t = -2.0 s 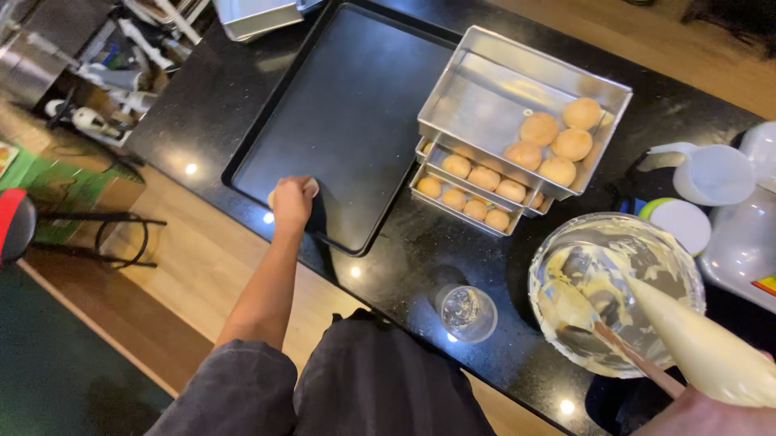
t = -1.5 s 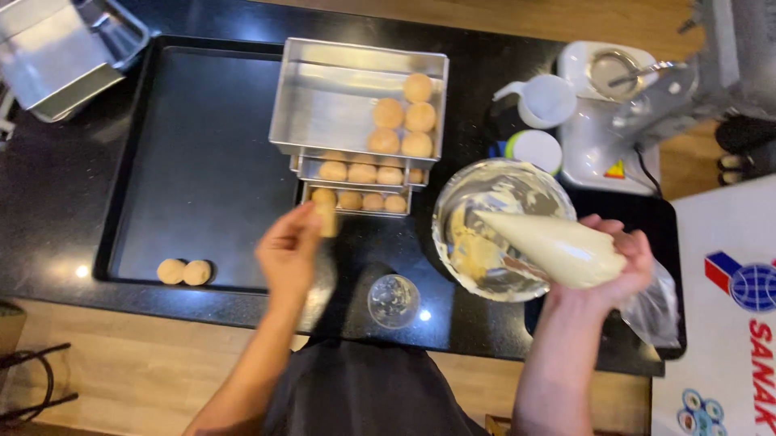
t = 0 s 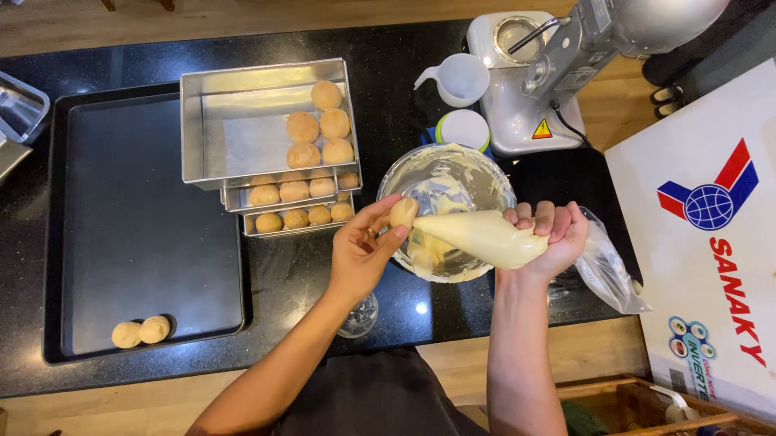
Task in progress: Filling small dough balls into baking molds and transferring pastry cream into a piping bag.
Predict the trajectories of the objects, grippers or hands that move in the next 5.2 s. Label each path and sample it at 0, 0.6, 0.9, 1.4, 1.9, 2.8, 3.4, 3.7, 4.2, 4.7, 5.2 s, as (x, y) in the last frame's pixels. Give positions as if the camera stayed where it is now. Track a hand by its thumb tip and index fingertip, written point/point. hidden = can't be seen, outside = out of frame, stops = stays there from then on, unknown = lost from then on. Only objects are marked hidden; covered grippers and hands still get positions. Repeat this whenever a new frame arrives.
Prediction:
clear piping bag with cream: (497, 237) (491, 234) (493, 232) (498, 235) (512, 243) (540, 253) (543, 213) (523, 207) (478, 231) (482, 239) (473, 236)
round golden pastry puff: (404, 213) (405, 208) (406, 206) (414, 210) (413, 211) (293, 98) stops
round golden pastry puff: (154, 329) (154, 329) (154, 329) (154, 329) (154, 329) hidden hidden (149, 323) (345, 214) (377, 220) (374, 222)
left hand: (404, 230)/(399, 197) (407, 225)/(403, 192) (408, 223)/(404, 189) (418, 229)/(413, 192) (415, 233)/(413, 191) (266, 88)/(251, 71) (164, 316)/(153, 307) (159, 318)/(154, 313) (331, 213)/(336, 195) (368, 216)/(373, 200) (363, 216)/(369, 202)
right hand: (575, 204)/(554, 241) (566, 197)/(549, 234) (567, 197)/(549, 232) (571, 207)/(552, 238) (586, 222)/(569, 253) (616, 238)/(594, 265) (557, 198)/(548, 198) (567, 188)/(558, 200) (538, 198)/(528, 224) (558, 211)/(540, 243) (550, 206)/(533, 240)

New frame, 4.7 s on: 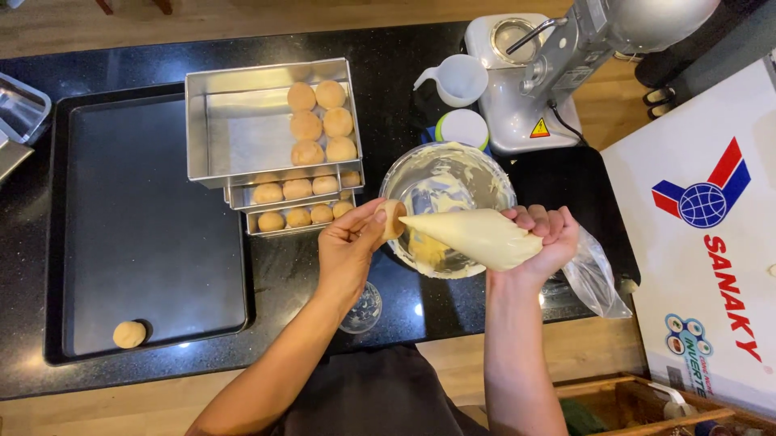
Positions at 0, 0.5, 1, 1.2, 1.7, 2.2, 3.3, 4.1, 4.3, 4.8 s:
clear piping bag with cream: (491, 237) (482, 235) (482, 239) (482, 241) (483, 238) (478, 241) (497, 243) (526, 255) (528, 256) (534, 257)
round golden pastry puff: (392, 219) (388, 220) (392, 225) (393, 227) (394, 226) (393, 227) (411, 223) (424, 234) (431, 238) (381, 227)
left hand: (381, 216)/(385, 201) (375, 216)/(380, 202) (384, 224)/(387, 208) (385, 225)/(388, 208) (387, 226)/(389, 207) (387, 227)/(389, 209) (420, 239)/(413, 203) (424, 248)/(439, 224) (428, 252)/(447, 231) (385, 233)/(381, 213)
right hand: (566, 209)/(549, 240) (558, 205)/(542, 237) (557, 192)/(539, 236) (556, 193)/(539, 237) (556, 198)/(536, 237) (548, 196)/(532, 237) (568, 218)/(549, 245) (601, 238)/(579, 264) (599, 238)/(578, 265) (607, 241)/(586, 268)

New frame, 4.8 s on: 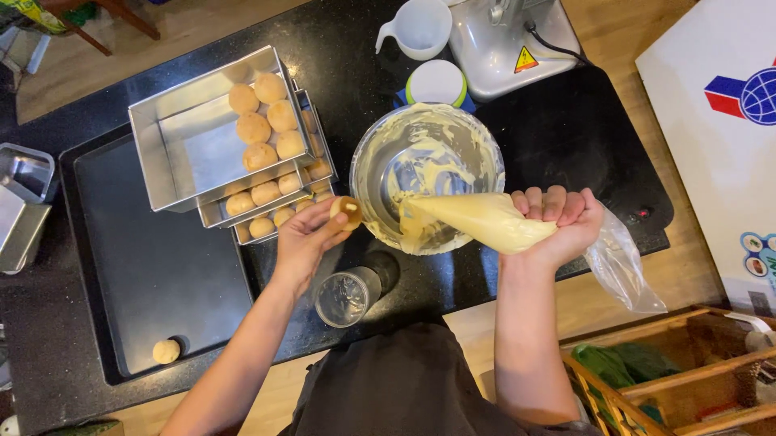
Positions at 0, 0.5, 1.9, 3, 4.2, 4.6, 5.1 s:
clear piping bag with cream: (507, 222) (498, 222) (490, 207) (479, 142) (528, 278) (564, 265) (521, 245)
round golden pastry puff: (346, 213) (344, 209) (240, 164) stops
round golden pastry puff: (166, 351) (166, 351) (166, 351) (166, 351) (177, 326) (295, 246) (402, 216)
left hand: (345, 219)/(341, 198) (348, 213)/(339, 199) (193, 141)/(205, 153) (454, 158)/(445, 105) (180, 327)/(173, 331) (294, 251)/(285, 235) (395, 227)/(400, 193)
right hand: (589, 190)/(565, 226) (581, 189)/(559, 226) (577, 166)/(552, 204) (442, 146)/(445, 120) (605, 278)/(546, 268) (641, 279)/(602, 253) (626, 235)/(560, 266)

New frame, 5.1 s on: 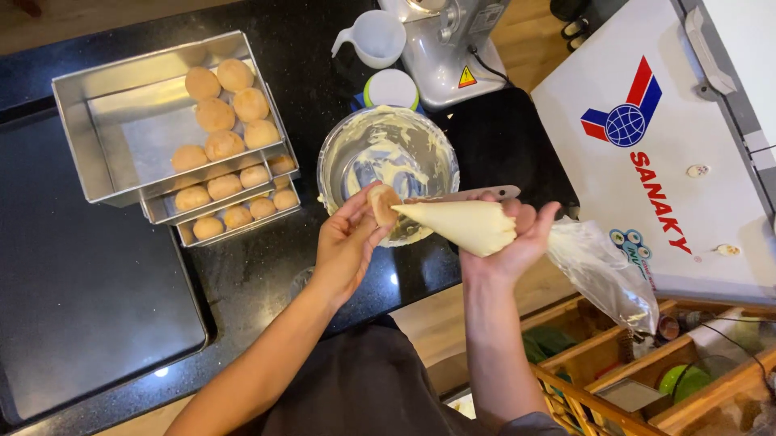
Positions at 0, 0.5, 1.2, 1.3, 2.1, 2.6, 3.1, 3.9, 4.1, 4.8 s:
clear piping bag with cream: (487, 226) (473, 214) (472, 205) (471, 204) (464, 203) (465, 204) (468, 200) (473, 208) stops
round golden pastry puff: (384, 205) (374, 202) (377, 194) (377, 194) (374, 194) (375, 195) (377, 192) (319, 206) (321, 208) (322, 218)
left hand: (377, 216)/(379, 185) (379, 219)/(374, 180) (383, 211)/(377, 175) (383, 211)/(377, 175) (380, 211)/(374, 176) (381, 212)/(375, 178) (379, 209)/(372, 177) (324, 210)/(312, 200) (327, 209)/(313, 202) (314, 219)/(317, 210)
right hand: (565, 212)/(521, 240) (545, 180)/(506, 218) (528, 163)/(503, 202) (528, 163)/(501, 203) (517, 161)/(495, 199) (514, 163)/(497, 201) (514, 169)/(497, 199) (524, 184)/(506, 209) stops

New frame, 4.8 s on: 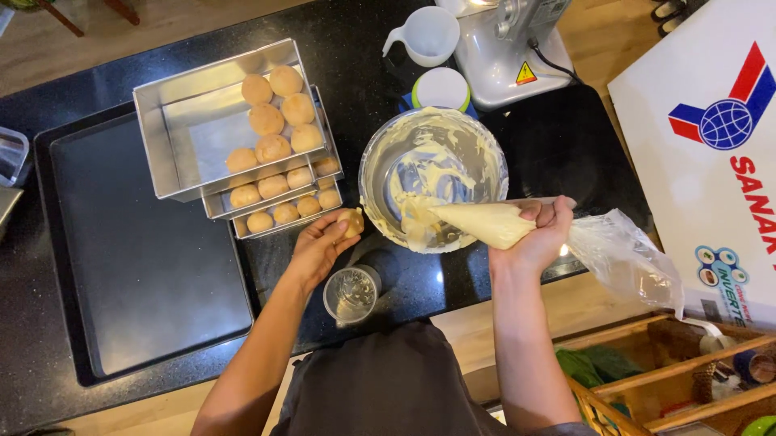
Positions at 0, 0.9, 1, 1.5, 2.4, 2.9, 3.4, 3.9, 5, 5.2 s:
clear piping bag with cream: (509, 225) (504, 228) (501, 229) (510, 227) (335, 281) (234, 361) (266, 339) (320, 314) (300, 341) (291, 359)
round golden pastry puff: (350, 222) (346, 227) (349, 224) (254, 159) (229, 115) stops
black baking tray: (145, 242) (145, 242) (145, 242) (145, 242) (145, 242) (122, 239) (111, 236) (125, 251) stops
left hand: (343, 222)/(348, 213) (344, 230)/(344, 217) (350, 230)/(348, 214) (262, 181)/(243, 152) (97, 274)/(87, 273) (133, 352)/(165, 366) (124, 364)/(146, 374) (300, 332)/(274, 278) (280, 286)/(281, 297) (273, 310)/(271, 315)
right hand: (566, 201)/(547, 227) (569, 204)/(548, 229) (564, 203)/(545, 229) (577, 203)/(558, 224) (362, 240)/(359, 276) (297, 330)/(303, 298) (349, 316)/(361, 266) (363, 310)/(373, 261) (410, 248)/(404, 238) (408, 243)/(409, 237)

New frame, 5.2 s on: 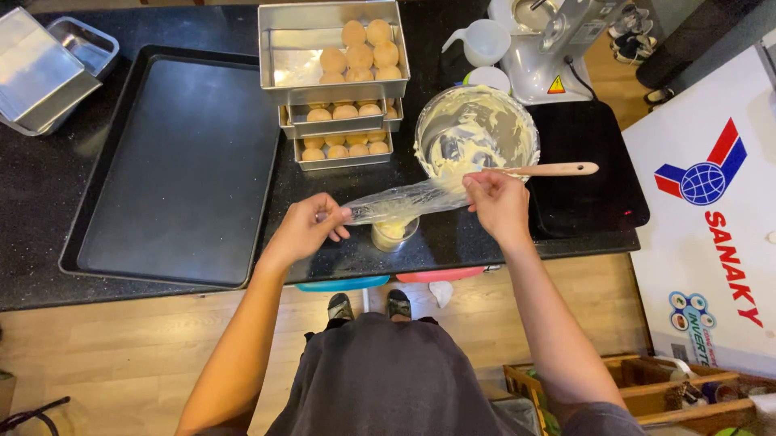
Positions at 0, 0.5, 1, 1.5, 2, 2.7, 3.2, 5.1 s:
clear piping bag with cream: (398, 208) (394, 215) (406, 241) (404, 239) (403, 236) (425, 240) stops
steel mixing bowl: (477, 139) (477, 139) (477, 139) (477, 139) (477, 139) (476, 174) (527, 103) (376, 97)
wooden-handled spatula: (527, 171) (527, 171) (527, 171) (527, 171) (527, 171) (559, 178) (662, 140) (308, 26)
left hand: (348, 212)/(342, 219) (340, 220)/(350, 223) (367, 228)/(374, 228) (365, 235)/(370, 238) (363, 239)/(372, 241) (467, 89)/(450, 113) outside/(477, 55) outside/(274, 39)
right hand: (466, 182)/(465, 181) (467, 193)/(455, 201) (455, 227)/(444, 224) (444, 235)/(437, 235) (450, 233)/(441, 234) (565, 178)/(577, 189) (654, 188)/(680, 192) outside

